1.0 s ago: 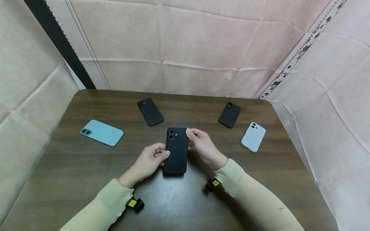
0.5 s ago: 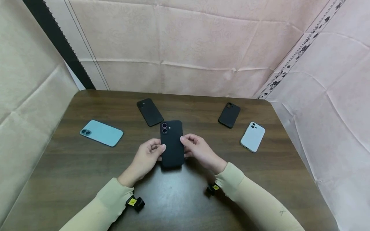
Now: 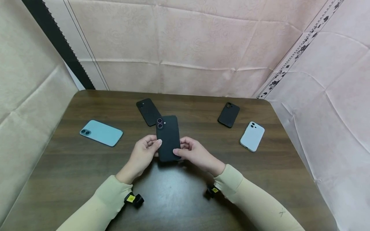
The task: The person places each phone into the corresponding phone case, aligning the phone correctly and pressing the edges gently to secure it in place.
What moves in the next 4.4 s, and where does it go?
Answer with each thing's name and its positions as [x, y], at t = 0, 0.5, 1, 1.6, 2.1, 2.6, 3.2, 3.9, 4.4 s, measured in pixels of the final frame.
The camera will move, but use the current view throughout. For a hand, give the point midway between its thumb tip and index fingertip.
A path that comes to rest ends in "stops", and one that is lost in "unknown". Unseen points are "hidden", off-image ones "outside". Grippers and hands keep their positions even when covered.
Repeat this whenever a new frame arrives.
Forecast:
black phone in black case: [168, 139] [168, 138] [168, 140] [169, 142] [169, 142] [169, 142] [168, 143] [156, 150] [152, 154]
left hand: [160, 140] [160, 140] [160, 141] [161, 143] [161, 142] [161, 143] [160, 144] [149, 151] [143, 150]
right hand: [173, 148] [172, 150] [175, 142] [176, 145] [176, 145] [176, 146] [175, 146] [189, 134] [193, 134]

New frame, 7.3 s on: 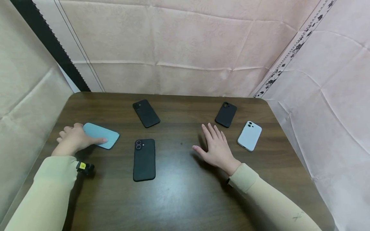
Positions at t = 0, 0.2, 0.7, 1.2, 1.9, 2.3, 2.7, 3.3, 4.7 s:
teal phone: [99, 135] [99, 135] [100, 137] [100, 137] [103, 134] [104, 134] [114, 131] [141, 141] [170, 149]
left hand: [90, 134] [90, 134] [85, 136] [86, 138] [92, 127] [94, 124] [105, 122] [134, 129] [165, 137]

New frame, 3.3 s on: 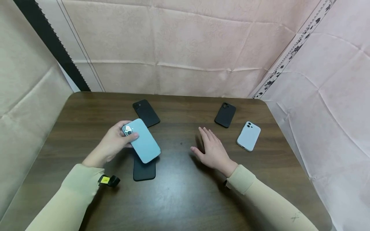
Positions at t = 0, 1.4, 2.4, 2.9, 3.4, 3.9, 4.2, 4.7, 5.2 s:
teal phone: [142, 141] [170, 148] [170, 149] [172, 146] [170, 142] [170, 140] [169, 142] [169, 143] [167, 144]
left hand: [135, 128] [165, 137] [166, 138] [166, 139] [163, 134] [163, 133] [164, 132] [164, 134] [162, 135]
right hand: [194, 138] [179, 148] [178, 153] [179, 150] [178, 149] [178, 149] [178, 149] [180, 150] [202, 134]

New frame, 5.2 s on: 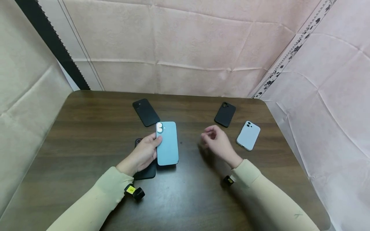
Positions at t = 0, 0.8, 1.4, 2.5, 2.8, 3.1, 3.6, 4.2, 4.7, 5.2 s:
light blue phone case: [249, 135] [246, 137] [244, 135] [246, 133] [244, 132] [244, 130] [245, 130] [245, 131] [236, 128] [212, 129]
right hand: [202, 133] [247, 125] [244, 127] [245, 129] [244, 128] [244, 128] [245, 129] [250, 125] [242, 122] [218, 122]

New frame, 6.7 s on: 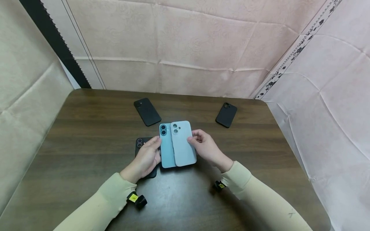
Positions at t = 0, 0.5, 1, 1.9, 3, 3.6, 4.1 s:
light blue phone case: [183, 144] [178, 146] [177, 145] [174, 147] [176, 151] [177, 148] [179, 147]
left hand: [159, 136] [169, 140] [169, 142] [171, 142] [173, 146] [174, 148] [175, 153]
right hand: [187, 137] [184, 141] [183, 141] [182, 141] [183, 132] [186, 131] [186, 128]

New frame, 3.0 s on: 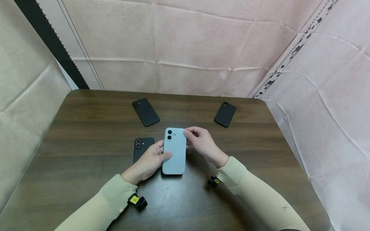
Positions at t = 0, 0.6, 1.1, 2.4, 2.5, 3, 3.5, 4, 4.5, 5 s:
light blue phone case: [175, 151] [175, 149] [178, 147] [183, 152] [183, 152] [183, 152] [182, 153] [182, 150] [178, 144] [178, 143]
left hand: [171, 146] [172, 149] [174, 153] [178, 157] [178, 157] [178, 156] [178, 157] [177, 154] [174, 149] [174, 149]

